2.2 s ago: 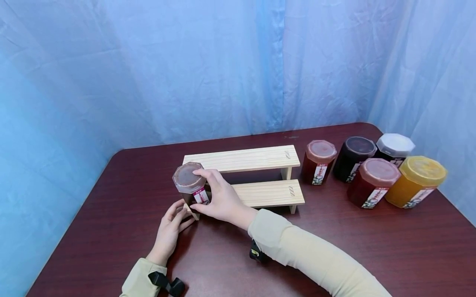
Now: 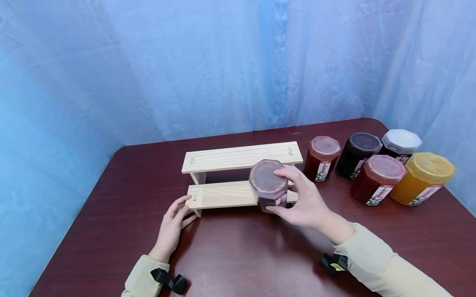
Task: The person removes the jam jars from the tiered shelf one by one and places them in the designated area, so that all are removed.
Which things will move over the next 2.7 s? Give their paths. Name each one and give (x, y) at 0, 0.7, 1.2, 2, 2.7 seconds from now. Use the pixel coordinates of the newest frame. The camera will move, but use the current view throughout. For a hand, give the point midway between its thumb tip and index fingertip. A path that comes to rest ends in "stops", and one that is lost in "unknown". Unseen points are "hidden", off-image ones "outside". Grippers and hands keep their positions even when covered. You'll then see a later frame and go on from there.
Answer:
dark brown jam jar with magenta label: (269, 186) (304, 185) (326, 180) (329, 186) (329, 188)
right hand: (275, 189) (310, 187) (333, 179) (333, 179) (332, 183)

